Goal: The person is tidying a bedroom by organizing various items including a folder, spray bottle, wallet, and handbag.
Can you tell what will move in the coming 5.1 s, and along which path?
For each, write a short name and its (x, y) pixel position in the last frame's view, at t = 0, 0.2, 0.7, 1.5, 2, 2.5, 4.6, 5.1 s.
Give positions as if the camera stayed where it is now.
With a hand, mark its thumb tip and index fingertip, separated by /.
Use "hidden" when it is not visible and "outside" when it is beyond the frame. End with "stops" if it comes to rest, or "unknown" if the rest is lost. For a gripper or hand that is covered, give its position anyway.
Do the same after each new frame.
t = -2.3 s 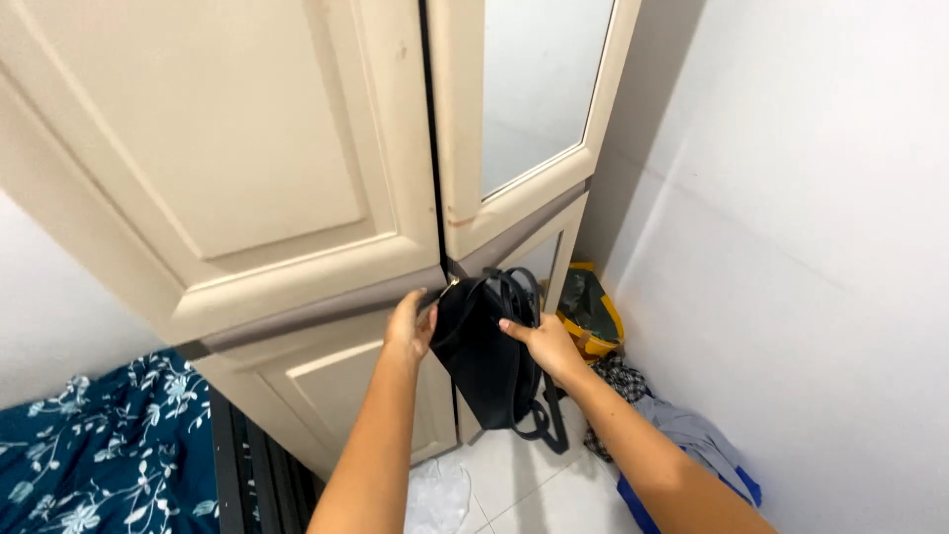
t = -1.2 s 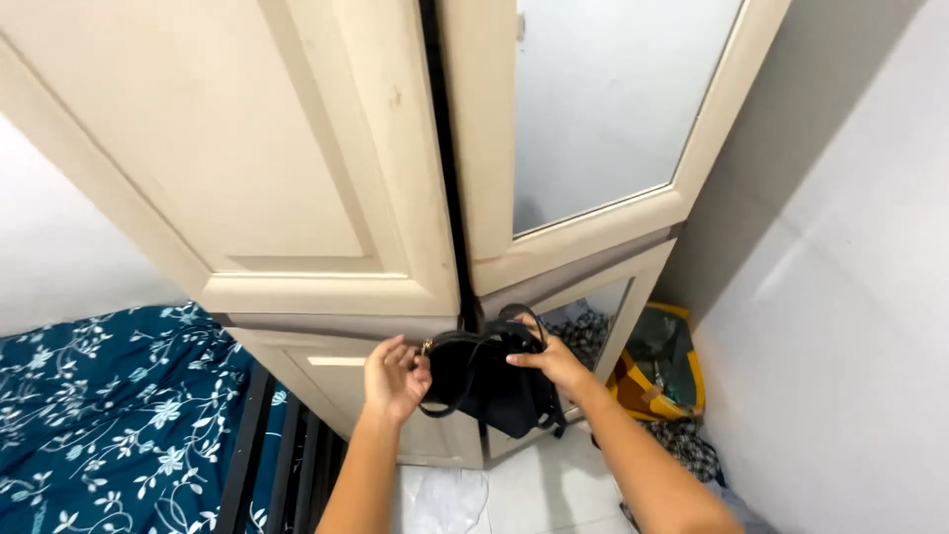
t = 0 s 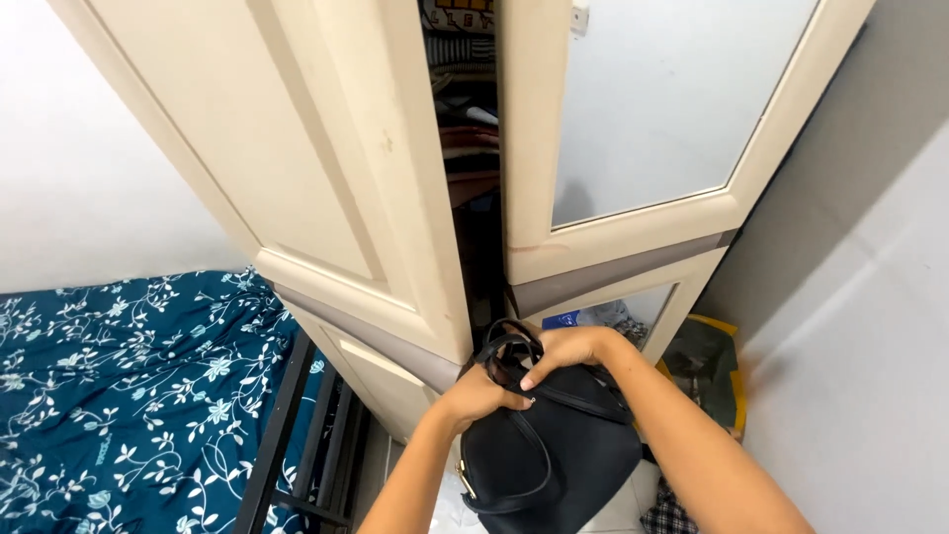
black handbag: (549, 448) (539, 441) (534, 436) (579, 394) (502, 397) (493, 380) (520, 308) (529, 329)
mirrored wardrobe door: (630, 208) (630, 208) (632, 214) (772, 277) (709, 327) stops
left hand: (528, 407)/(527, 361) (512, 394)/(519, 362) (499, 388)/(503, 359) (529, 345)/(535, 322) (459, 357)/(459, 344) (461, 372)/(463, 366) (505, 331)/(468, 292) (537, 315)/(499, 285)
right hand: (528, 391)/(505, 359) (519, 374)/(507, 312) (548, 291)/(541, 293) (781, 448)/(754, 431) (544, 366)/(536, 362) (539, 320)/(533, 320) unknown

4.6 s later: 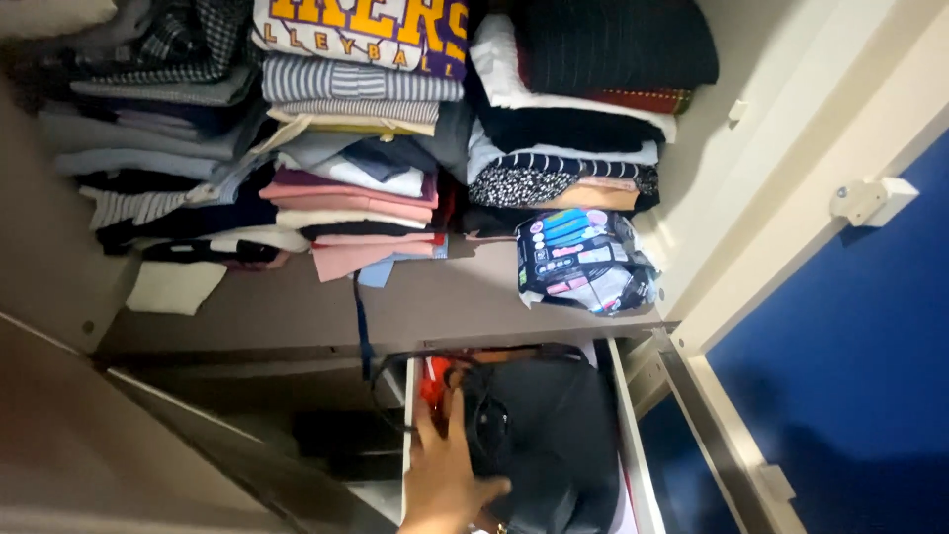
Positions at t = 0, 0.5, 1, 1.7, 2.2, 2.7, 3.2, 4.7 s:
black handbag: (541, 442) (549, 472) (541, 482) (522, 483) (530, 496) (533, 480) (540, 474) (543, 376)
grey plastic drawer: (519, 460) (519, 460) (503, 502) (508, 480) stops
left hand: (512, 487)/(450, 391) (565, 449)/(501, 373) (565, 452)/(496, 365) (532, 451)/(499, 374) (503, 457)/(465, 389) (544, 503)/(555, 486) (503, 465)/(516, 425) (552, 403)/(512, 350)

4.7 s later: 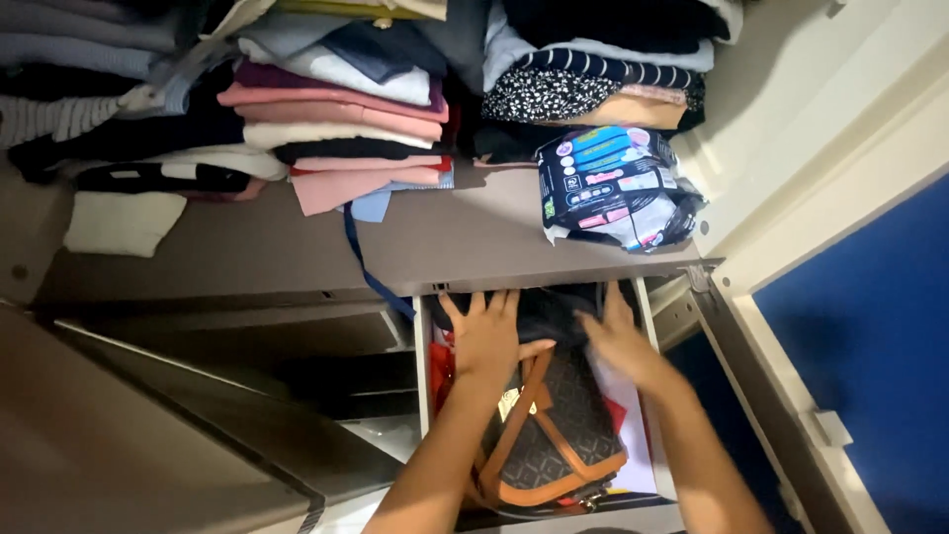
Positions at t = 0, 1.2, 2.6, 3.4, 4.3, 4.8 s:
black handbag: (546, 311) (493, 283) hidden hidden hidden hidden
grey plastic drawer: (541, 408) (541, 408) (534, 394) (534, 380) hidden hidden
brown patterned bag with tan straps: (552, 427) (528, 378) (512, 349) hidden hidden hidden
left hand: (554, 347)/(512, 274) (493, 326)/(458, 281) (509, 421)/(495, 304) (494, 336)/(499, 304) (726, 410)/(888, 327) unknown
right hand: (581, 312)/(609, 274) (549, 268)/(551, 251) (501, 418)/(535, 314) (511, 335)/(531, 295) (771, 400)/(891, 302) unknown

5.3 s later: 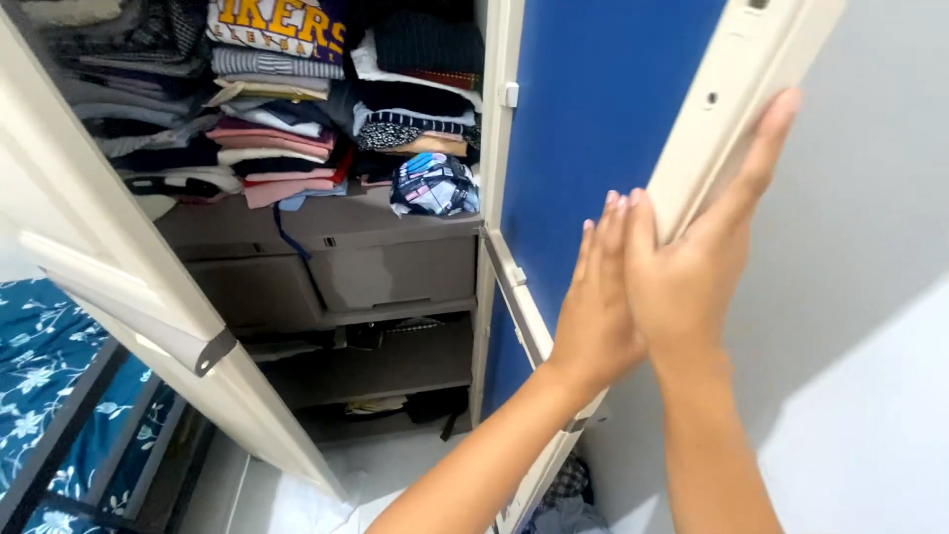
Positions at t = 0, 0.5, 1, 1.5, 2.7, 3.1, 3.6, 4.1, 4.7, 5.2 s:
cream panelled wardrobe door: (111, 282) (111, 282) (42, 211) (72, 181) (67, 224) (67, 224) (67, 224) (67, 224) hidden hidden
mirrored wardrobe door: (593, 223) (472, 225) (433, 202) (409, 200) (314, 229) (314, 229) hidden hidden hidden hidden
left hand: (671, 300)/(623, 205) (429, 266)/(401, 192) (260, 218)/(120, 186) (223, 166)/(191, 155) (155, 259)/(54, 206) outside outside outside outside outside
right hand: (641, 200)/(784, 126) (358, 204)/(303, 139) (248, 161)/(158, 88) (183, 148)/(129, 73) (144, 238)/(60, 178) outside outside outside outside outside

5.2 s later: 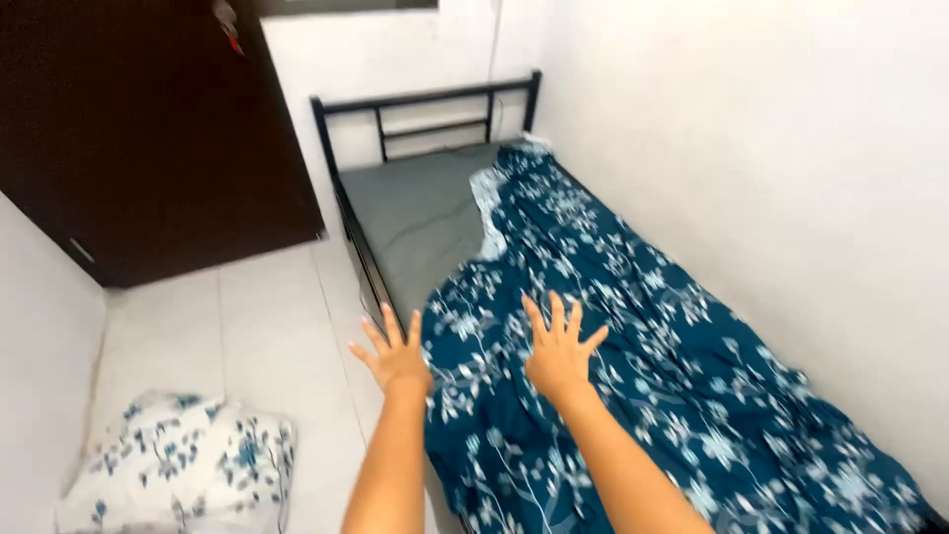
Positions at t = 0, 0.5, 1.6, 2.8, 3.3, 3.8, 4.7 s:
white pillow with blue floral print: (185, 467) (185, 467) (185, 467) (229, 445) (194, 412) outside outside
left hand: (413, 375)/(411, 312) (348, 333)/(343, 280) (192, 404)/(124, 398) (242, 472)/(241, 511) (160, 504)/(178, 508) outside outside
right hand: (535, 354)/(525, 295) (473, 297)/(454, 258) (274, 312)/(230, 307) (257, 409)/(276, 388) (208, 335)/(210, 342) outside outside

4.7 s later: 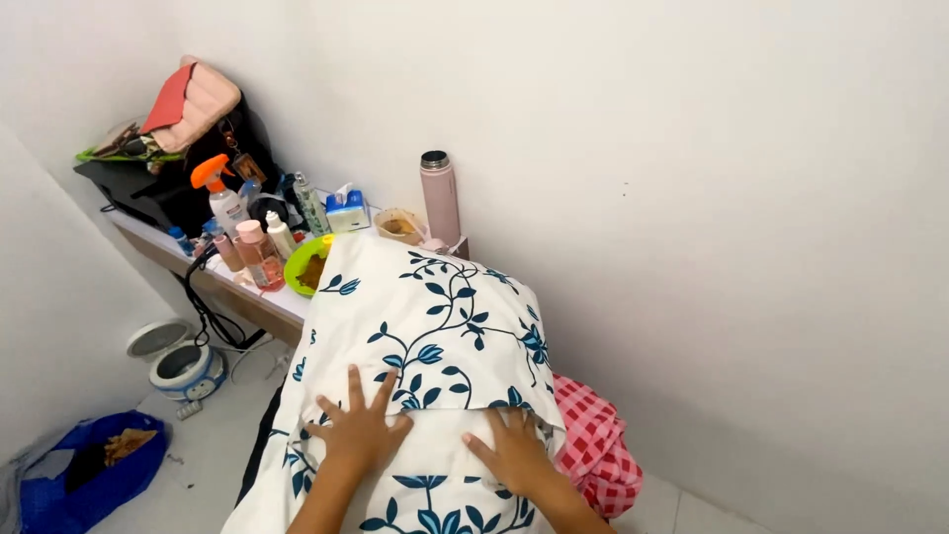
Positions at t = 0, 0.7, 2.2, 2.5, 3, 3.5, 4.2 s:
white pillow with blue floral print: (423, 393) (491, 399) hidden hidden hidden hidden hidden
red and pink checkered cloth: (593, 445) outside hidden hidden hidden hidden hidden
left hand: (415, 421)/(394, 376) (657, 515)/(650, 450) unknown
right hand: (465, 436)/(489, 403) outside unknown

